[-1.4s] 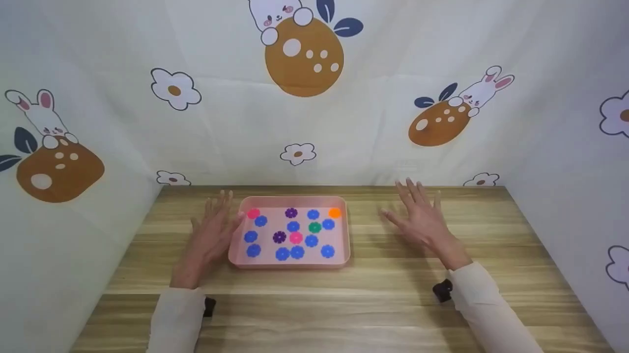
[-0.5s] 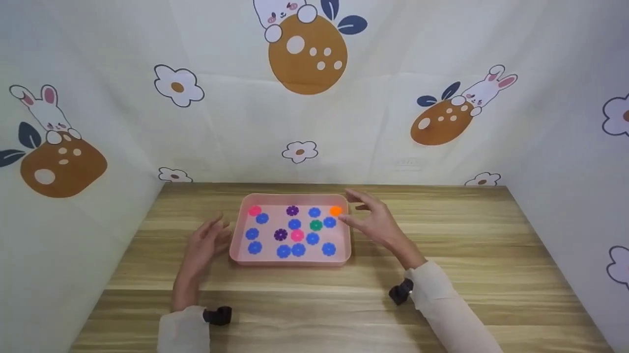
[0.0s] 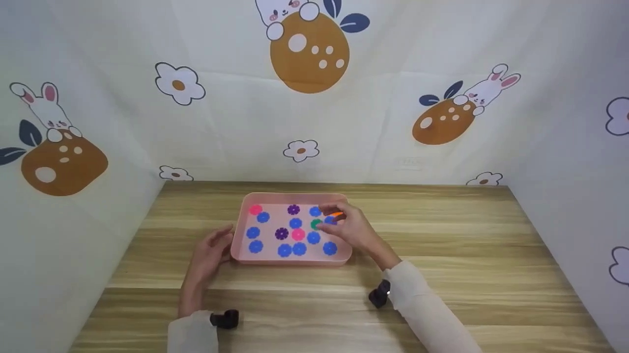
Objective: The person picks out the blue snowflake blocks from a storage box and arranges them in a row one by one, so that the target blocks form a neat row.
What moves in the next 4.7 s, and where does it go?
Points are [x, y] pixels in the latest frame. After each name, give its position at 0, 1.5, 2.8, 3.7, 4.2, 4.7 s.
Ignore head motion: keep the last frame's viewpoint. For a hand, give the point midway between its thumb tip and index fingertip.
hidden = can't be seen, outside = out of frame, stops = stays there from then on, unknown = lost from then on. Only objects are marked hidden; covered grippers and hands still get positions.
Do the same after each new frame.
blue snowflake block: [313, 237] [312, 237] [333, 218] [371, 215] [370, 221] [371, 223]
right hand: [314, 220] [307, 239] [328, 221] [367, 217] [365, 219] [333, 205]

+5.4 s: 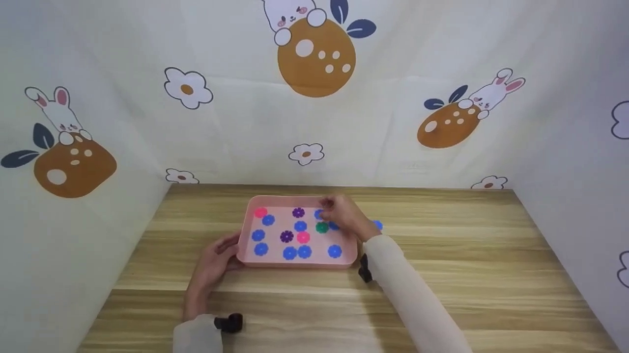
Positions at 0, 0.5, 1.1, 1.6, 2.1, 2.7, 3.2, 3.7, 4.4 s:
blue snowflake block: [319, 214] [320, 214] [319, 214] [320, 215] [328, 204] [330, 219] stops
right hand: [315, 212] [314, 214] [313, 217] [313, 218] [325, 208] [355, 207] [337, 212] [320, 217] [321, 220]

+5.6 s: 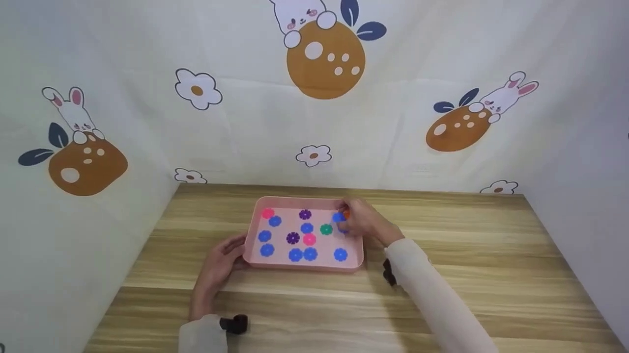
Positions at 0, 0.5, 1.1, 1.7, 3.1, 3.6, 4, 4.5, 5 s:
blue snowflake block: [338, 218] [364, 207] [393, 219] [396, 229] hidden [396, 229] stops
blue snowflake block: [343, 229] [343, 229] [343, 229] [343, 229] [343, 229] [343, 227] [343, 230] [343, 228] [354, 212]
right hand: [332, 220] [359, 211] [389, 222] [392, 230] [340, 224] [336, 228] [336, 229] [335, 228] [347, 216]

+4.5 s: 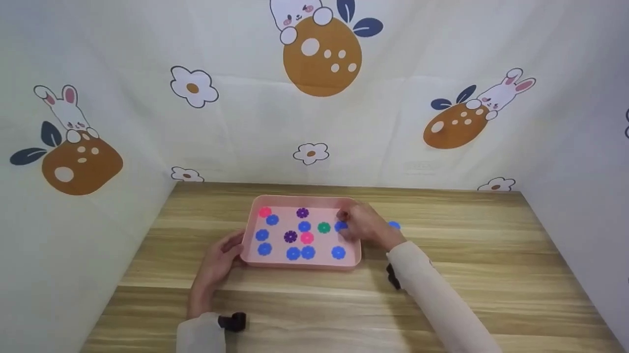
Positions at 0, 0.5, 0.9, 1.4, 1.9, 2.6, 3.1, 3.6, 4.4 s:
blue snowflake block: [341, 227] [351, 209] [376, 206] [404, 220] [407, 225] stops
right hand: [333, 227] [345, 214] [372, 209] [400, 222] [401, 227] [359, 221] [333, 243] [329, 252] [330, 253]

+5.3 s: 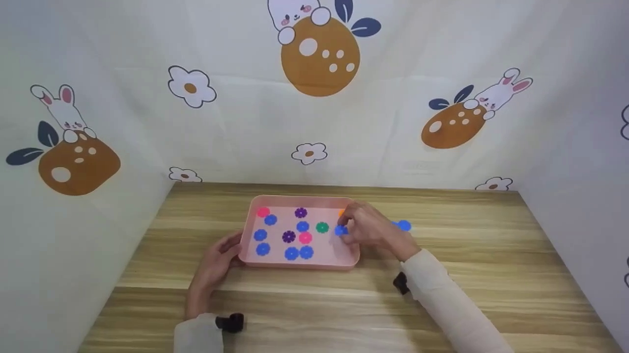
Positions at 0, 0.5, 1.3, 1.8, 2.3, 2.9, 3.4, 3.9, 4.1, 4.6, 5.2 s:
blue snowflake block: [340, 230] [376, 221] [419, 226] stops
blue snowflake block: [307, 252] [307, 252] [307, 252] [307, 252] [307, 252] [307, 252] [307, 252] [307, 252] [308, 250] [310, 250] [331, 221]
right hand: [336, 236] [372, 226] [415, 230] [404, 221] [345, 226] [308, 242] [301, 253] [302, 254] [304, 252] [306, 252] [328, 226]

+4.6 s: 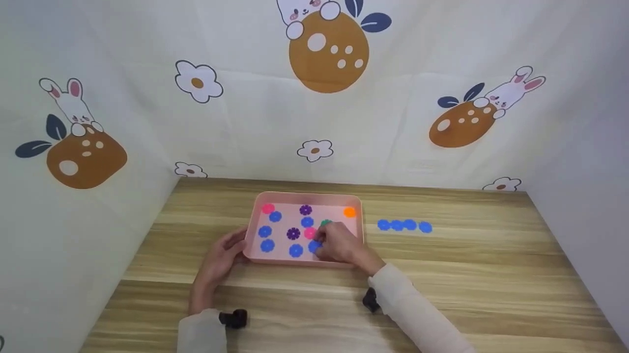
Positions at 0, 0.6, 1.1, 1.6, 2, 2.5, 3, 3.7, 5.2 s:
blue snowflake block: [314, 247] [336, 219] [378, 213] [430, 214] [443, 223] [441, 228] stops
right hand: [310, 250] [333, 224] [376, 216] [428, 218] [441, 226] [439, 232] [430, 222] [360, 206] [292, 249]

